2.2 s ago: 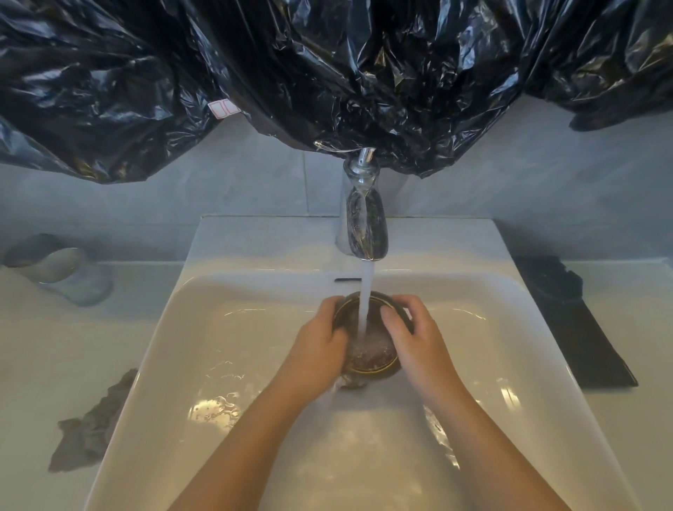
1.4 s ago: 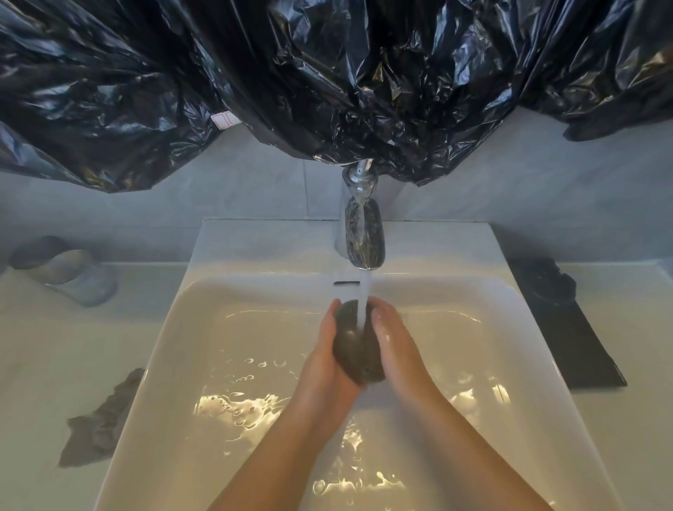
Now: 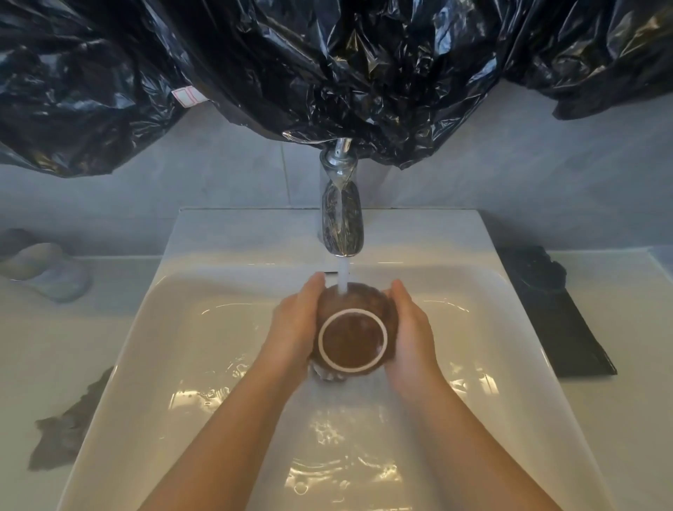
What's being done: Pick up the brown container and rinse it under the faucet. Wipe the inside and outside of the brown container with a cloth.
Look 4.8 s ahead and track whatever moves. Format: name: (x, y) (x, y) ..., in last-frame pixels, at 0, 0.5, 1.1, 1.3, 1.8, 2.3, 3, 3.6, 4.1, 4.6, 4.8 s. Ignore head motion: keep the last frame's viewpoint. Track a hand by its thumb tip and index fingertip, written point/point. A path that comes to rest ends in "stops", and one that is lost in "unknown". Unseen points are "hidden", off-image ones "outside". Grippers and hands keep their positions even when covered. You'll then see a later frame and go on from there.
brown ceramic container: (354, 330) (338, 321) (335, 304) (332, 298) (334, 309) (350, 334) (352, 320) (336, 339) (319, 354) (288, 358) (267, 366)
gray cloth: (71, 427) (71, 427) (71, 427) (71, 427) (71, 427) (71, 427) (71, 427) (71, 427) (71, 427) (71, 427) (120, 411)
chrome faucet handle: (314, 139) (314, 139) (314, 139) (314, 139) (314, 139) (314, 139) (312, 138) (301, 157) stops
left hand: (319, 272)/(347, 298) (328, 290)/(363, 292) (304, 273)/(347, 274) (293, 270)/(332, 264) (306, 276)/(331, 282) (326, 280)/(348, 293) (309, 222)/(286, 140) (297, 312)/(324, 322) (295, 329)/(318, 337) (93, 338)/(110, 321) (113, 404)/(113, 385)
right hand: (389, 279)/(368, 299) (339, 304)/(334, 273) (330, 321)/(328, 271) (350, 282)/(337, 277) (363, 280)/(327, 287) (371, 290)/(348, 309) (378, 282)/(355, 291) (351, 308)/(328, 311) (321, 312)/(319, 325) (303, 318)/(273, 337) (284, 327)/(255, 343)

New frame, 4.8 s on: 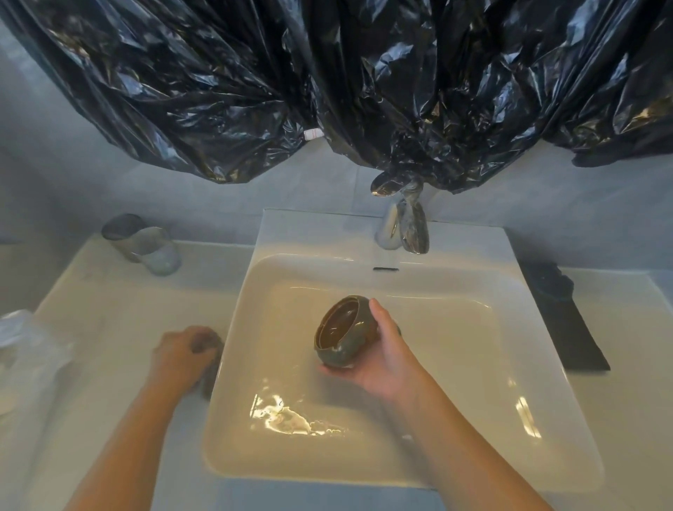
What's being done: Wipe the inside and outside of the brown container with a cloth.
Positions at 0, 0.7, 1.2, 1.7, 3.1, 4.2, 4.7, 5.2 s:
brown ceramic container: (345, 331) (365, 321) (403, 311) (398, 302) (401, 311) (403, 304) stops
gray cloth: (208, 363) (299, 304) (391, 324) (388, 318) (394, 334) (394, 327) stops
left hand: (220, 352)/(213, 340) (299, 327)/(298, 274) (407, 336)/(405, 302) (414, 326)/(409, 298) (421, 344)/(414, 311) (420, 334)/(415, 309) (422, 335)/(415, 305) (419, 340)/(413, 308)
right hand: (361, 303)/(333, 315) (386, 295)/(350, 299) (410, 287)/(382, 293) (407, 289)/(378, 289) (407, 293)/(384, 286) (412, 295)/(395, 279) (416, 287)/(395, 274) (415, 282)/(387, 274)

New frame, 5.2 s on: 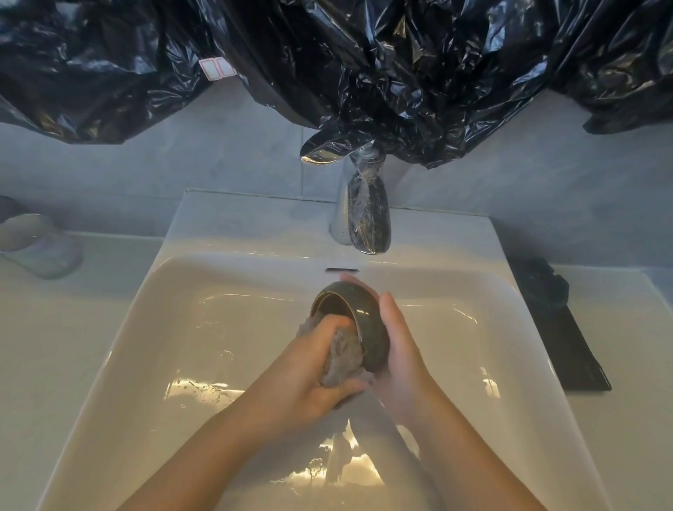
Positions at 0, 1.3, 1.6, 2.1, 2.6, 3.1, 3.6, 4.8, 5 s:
brown ceramic container: (352, 325) (358, 326) (357, 346) (372, 320) (364, 355) (364, 342) (358, 340) (362, 339) (356, 346)
gray cloth: (341, 354) (336, 352) (345, 375) (361, 342) (325, 324) (320, 345) (325, 361) (359, 343) (356, 351)
left hand: (375, 376)/(368, 330) (365, 348)/(363, 321) (370, 405)/(379, 364) (393, 349)/(389, 315) (319, 369)/(345, 381) (340, 366)/(332, 318) (348, 329)/(358, 331) (343, 368)/(382, 319) (345, 347)/(373, 320)
right hand: (370, 292)/(337, 280) (366, 319)/(347, 277) (363, 300)/(326, 324) (380, 300)/(366, 261) (376, 302)/(339, 320) (385, 294)/(347, 311) (347, 341)/(342, 294) (388, 304)/(338, 305) (380, 308)/(339, 313)

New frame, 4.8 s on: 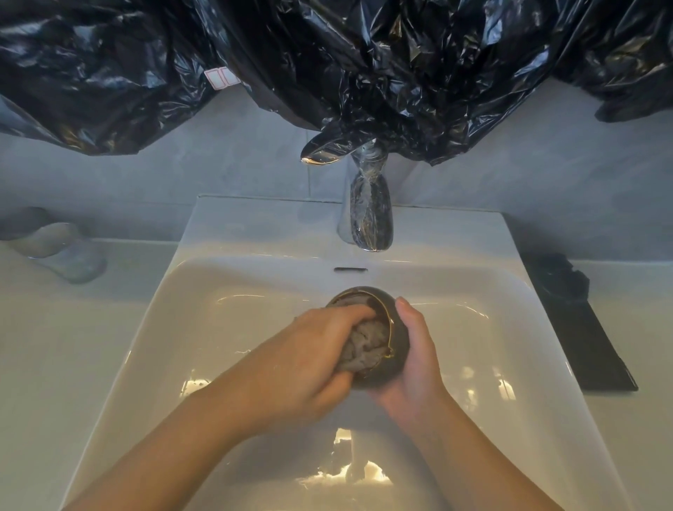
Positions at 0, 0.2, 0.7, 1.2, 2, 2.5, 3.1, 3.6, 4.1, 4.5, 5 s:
brown ceramic container: (368, 336) (363, 343) (361, 344) (359, 338) (356, 335) (366, 345) (365, 335) (368, 324) (361, 345) (343, 326) (339, 350)
gray cloth: (364, 339) (363, 348) (359, 348) (342, 354) (341, 341) (360, 338) (300, 303) (302, 315) (316, 313) (286, 310) (291, 322)
left hand: (349, 364)/(386, 316) (352, 344)/(378, 317) (350, 339)/(367, 326) (353, 353)/(362, 344) (345, 328)/(354, 315) (331, 357)/(365, 363) (270, 291)/(278, 279) (297, 291)/(305, 270) (337, 309)/(337, 287) (309, 306)/(295, 284) (319, 309)/(316, 290)
right hand: (394, 301)/(345, 303) (386, 305)/(345, 311) (376, 309)/(340, 317) (371, 324)/(361, 302) (358, 327)/(354, 298) (388, 301)/(343, 312) (391, 296)/(345, 299) (393, 292)/(353, 291) (375, 296)/(356, 310) (375, 300)/(363, 292) (366, 301)/(337, 303)

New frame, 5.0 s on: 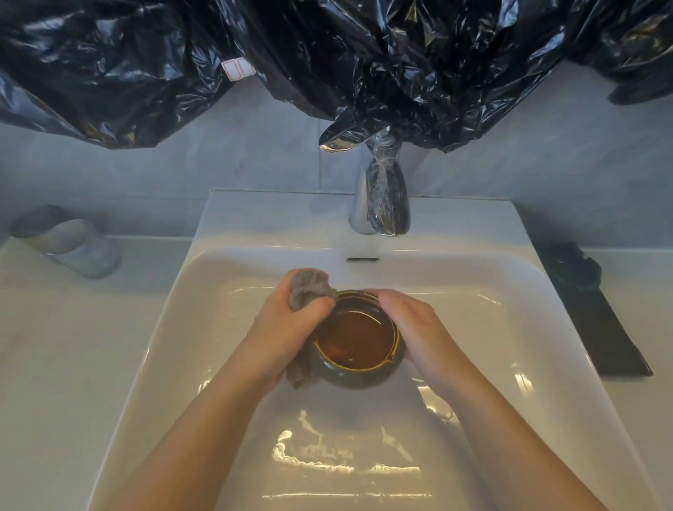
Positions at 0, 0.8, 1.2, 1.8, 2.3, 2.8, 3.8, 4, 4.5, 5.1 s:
brown ceramic container: (356, 337) (356, 314) (356, 337) (355, 360) (356, 344) (351, 315) (346, 334) (356, 329) (356, 350) (351, 328)
gray cloth: (308, 311) (301, 296) (309, 305) (312, 315) (310, 304) (294, 300) (297, 301) (306, 318) (307, 335) (328, 289)
left hand: (335, 298)/(332, 279) (325, 287)/(315, 266) (339, 295)/(335, 272) (344, 313)/(350, 291) (337, 297)/(337, 283) (318, 287)/(309, 272) (329, 288)/(324, 280) (337, 292)/(331, 285) (342, 311)/(339, 301) (345, 293)/(338, 269)
right hand: (381, 289)/(353, 292) (386, 286)/(371, 274) (376, 286)/(356, 283) (365, 310)/(345, 315) (374, 299)/(353, 299) (379, 292)/(365, 284) (375, 302)/(351, 300) (382, 296)/(355, 296) (375, 307)/(356, 329) (323, 369)/(352, 275)

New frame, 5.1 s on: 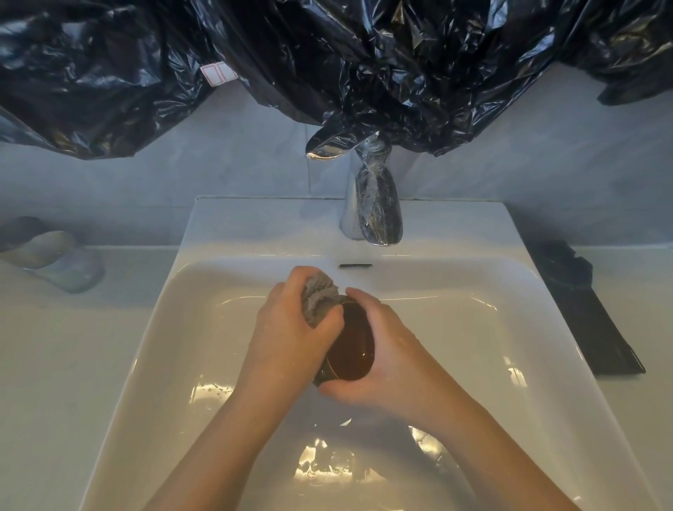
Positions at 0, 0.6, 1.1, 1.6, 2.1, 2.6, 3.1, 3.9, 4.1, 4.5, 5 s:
brown ceramic container: (345, 339) (358, 316) (350, 326) (349, 329) (369, 310) (365, 314) (346, 345) (362, 321) (347, 331) (362, 319) (378, 312)
gray cloth: (320, 299) (283, 292) (323, 299) (330, 296) (332, 334) (308, 330) (313, 291) (307, 337) (311, 317) (318, 343) (335, 336)
left hand: (337, 303)/(329, 279) (303, 296)/(284, 257) (306, 317)/(335, 271) (341, 299)/(353, 272) (325, 340)/(348, 333) (302, 331)/(322, 300) (321, 284)/(335, 265) (299, 329)/(323, 305) (301, 316)/(322, 289) (306, 340)/(332, 313) (314, 341)/(350, 313)
right hand: (316, 384)/(345, 283) (383, 318)/(326, 300) (357, 318)/(313, 301) (355, 326)/(327, 304) (383, 299)/(335, 286) (392, 306)/(332, 289) (359, 336)/(311, 316) (374, 309)/(324, 296) (353, 329)/(319, 308) (370, 319)/(332, 300) (387, 314)/(347, 297)

